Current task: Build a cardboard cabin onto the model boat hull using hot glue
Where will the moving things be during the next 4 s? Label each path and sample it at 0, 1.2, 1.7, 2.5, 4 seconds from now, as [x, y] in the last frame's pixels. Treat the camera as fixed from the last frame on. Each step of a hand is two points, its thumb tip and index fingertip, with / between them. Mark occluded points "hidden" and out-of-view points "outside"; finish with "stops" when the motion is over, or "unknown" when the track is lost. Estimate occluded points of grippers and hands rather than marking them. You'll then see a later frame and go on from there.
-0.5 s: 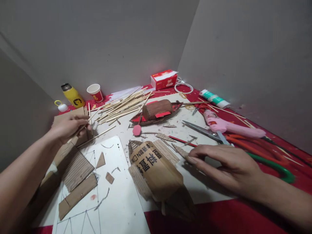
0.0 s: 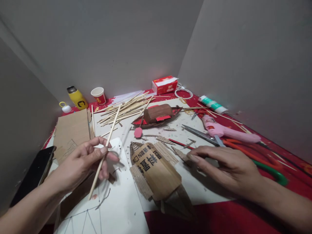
thin wooden stick: [106, 148] [108, 117] [108, 117] [104, 110] [109, 101]
left hand: [110, 150]/[108, 149] [140, 117]/[139, 123] [144, 119]/[142, 123] [105, 113]/[104, 111] [105, 109]/[103, 114]
right hand: [191, 156]/[189, 159] [207, 153]/[208, 160] [197, 151]/[199, 159] [195, 152]/[196, 154] [195, 154]/[193, 157]

